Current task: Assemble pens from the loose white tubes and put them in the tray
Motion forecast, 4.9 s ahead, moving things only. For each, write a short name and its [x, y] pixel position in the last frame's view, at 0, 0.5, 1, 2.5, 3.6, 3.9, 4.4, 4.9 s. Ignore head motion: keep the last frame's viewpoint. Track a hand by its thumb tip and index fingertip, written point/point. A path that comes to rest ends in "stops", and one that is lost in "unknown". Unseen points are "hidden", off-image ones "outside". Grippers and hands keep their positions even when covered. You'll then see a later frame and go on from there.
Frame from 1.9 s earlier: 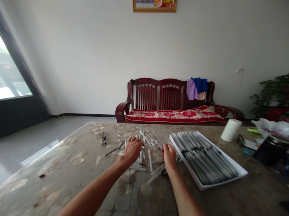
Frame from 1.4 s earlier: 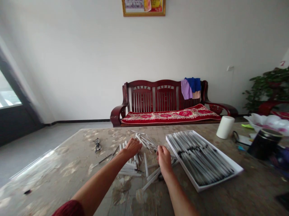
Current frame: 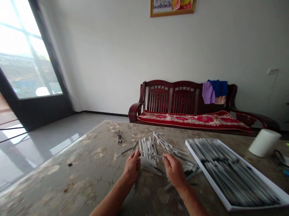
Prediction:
left hand: [140, 149]/[138, 155] [143, 151]/[142, 157] [145, 153]/[143, 157] [156, 178]/[154, 186] [139, 152]/[141, 157] [141, 153]/[142, 158] stops
right hand: [164, 157]/[160, 159] [163, 159]/[159, 157] [162, 158]/[160, 165] [174, 167]/[173, 168] [161, 156]/[160, 155] [160, 157]/[160, 154] [167, 170]/[166, 167] [171, 175]/[165, 173]

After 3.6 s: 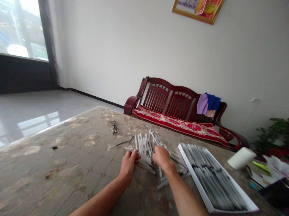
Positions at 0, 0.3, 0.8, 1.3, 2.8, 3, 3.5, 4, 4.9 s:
white pen tube: [135, 152] [135, 152] [133, 151] [137, 151] [141, 154] [141, 154] [143, 152] [143, 152] [145, 154]
left hand: [138, 148]/[137, 153] [138, 149]/[138, 153] [138, 148]/[136, 152] [141, 149]/[138, 152] [143, 154]/[142, 155] [143, 155]/[143, 155] [146, 152]/[143, 153] [147, 152]/[144, 154] [148, 153]/[146, 156]
right hand: [155, 155]/[154, 153] [154, 156]/[154, 152] [163, 170]/[160, 167] [166, 175]/[160, 173] [173, 167]/[170, 168] [171, 165]/[169, 166] [158, 154]/[156, 154] [157, 156]/[155, 154] [158, 155]/[154, 160]

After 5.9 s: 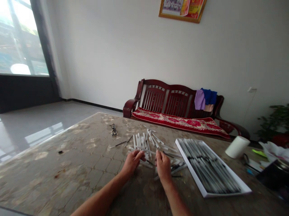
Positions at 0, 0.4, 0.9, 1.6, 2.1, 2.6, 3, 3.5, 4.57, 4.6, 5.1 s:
white pen tube: [145, 158] [146, 159] [136, 149] [136, 148] [139, 150] [140, 151] [142, 151] [152, 156] [189, 148] [188, 148] hidden
left hand: [145, 150]/[144, 159] [144, 159]/[145, 159] [140, 149]/[142, 150] [137, 145]/[137, 147] [139, 147]/[138, 148] [142, 150]/[141, 150] [141, 150]/[141, 150] [149, 159]/[151, 152] [145, 155]/[147, 154] [146, 155]/[148, 155] [145, 162]/[145, 167]
right hand: [157, 150]/[155, 160] [150, 158]/[150, 168] [163, 146]/[161, 144] [159, 149]/[158, 149] [154, 156]/[151, 155] [150, 158]/[148, 161] [151, 157]/[152, 158] [154, 155]/[152, 156] [186, 145]/[186, 144] [185, 144]/[185, 143] [172, 149]/[170, 149]

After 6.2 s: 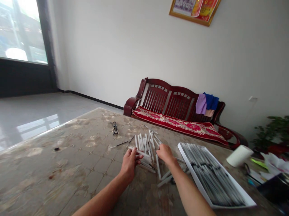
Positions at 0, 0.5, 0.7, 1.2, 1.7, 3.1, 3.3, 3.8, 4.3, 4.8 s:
white pen tube: [139, 152] [137, 150] [136, 150] [138, 151] [141, 154] [129, 147] [133, 147] [140, 150] [142, 152] [145, 154]
thin black ink refill: hidden [160, 148] [159, 159] [157, 161] [154, 160] hidden hidden hidden hidden hidden
left hand: [138, 146]/[137, 151] [138, 147]/[138, 150] [136, 147]/[137, 150] [139, 147]/[139, 151] [145, 152]/[143, 154] [132, 146]/[131, 147] [136, 145]/[134, 147] [142, 148]/[139, 149] [144, 149]/[140, 150] [144, 151]/[141, 151]
right hand: [159, 151]/[158, 151] [165, 155]/[163, 155] [165, 162]/[164, 164] [164, 164]/[162, 167] [162, 162]/[159, 164] [148, 151]/[148, 146] [148, 151]/[148, 149] [155, 156]/[155, 155] stops

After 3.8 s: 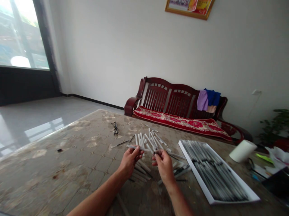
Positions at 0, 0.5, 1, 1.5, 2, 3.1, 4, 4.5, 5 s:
white pen tube: [140, 149] [141, 150] [145, 152] [146, 153] [146, 155] [147, 154] [137, 145] [142, 147] [143, 147]
left hand: [141, 146]/[139, 148] [143, 148]/[140, 149] [143, 150]/[141, 150] [144, 150]/[142, 151] [145, 151]/[143, 152] [146, 157]/[147, 154] [134, 142]/[135, 146] [138, 144]/[137, 148] [140, 145]/[140, 150]
right hand: [155, 154]/[155, 153] [153, 154]/[154, 154] [155, 156]/[153, 153] [155, 155]/[154, 148] [156, 154]/[152, 150] [153, 149]/[150, 145] [150, 142]/[148, 139] [154, 150]/[153, 144] [153, 148]/[155, 147]

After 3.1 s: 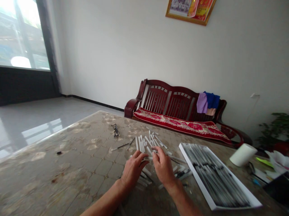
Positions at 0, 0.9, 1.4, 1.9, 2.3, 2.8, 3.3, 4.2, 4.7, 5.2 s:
white pen tube: [148, 157] [139, 148] [144, 150] [145, 150] [145, 151] [194, 151] [200, 172] hidden hidden hidden
white pen tube: [124, 212] [124, 212] [124, 212] [124, 212] [124, 212] [124, 212] [124, 212] outside [104, 185] [117, 185]
thin black ink refill: hidden hidden hidden hidden hidden hidden [128, 182] [128, 182] [136, 178] [143, 198]
left hand: [147, 161]/[148, 158] [136, 145]/[136, 149] [139, 147]/[138, 151] [141, 148]/[141, 153] [142, 151]/[141, 150] [150, 150]/[148, 146] [121, 136]/[125, 138] [117, 205]/[124, 203] [114, 177]/[113, 180] [121, 181]/[121, 183]
right hand: [155, 152]/[151, 148] [151, 145]/[148, 142] [155, 153]/[154, 147] [154, 151]/[157, 150] [154, 152]/[157, 152] [187, 148]/[189, 146] [191, 171]/[191, 174] [135, 190]/[134, 196] [145, 186]/[142, 185] [154, 207]/[145, 204]

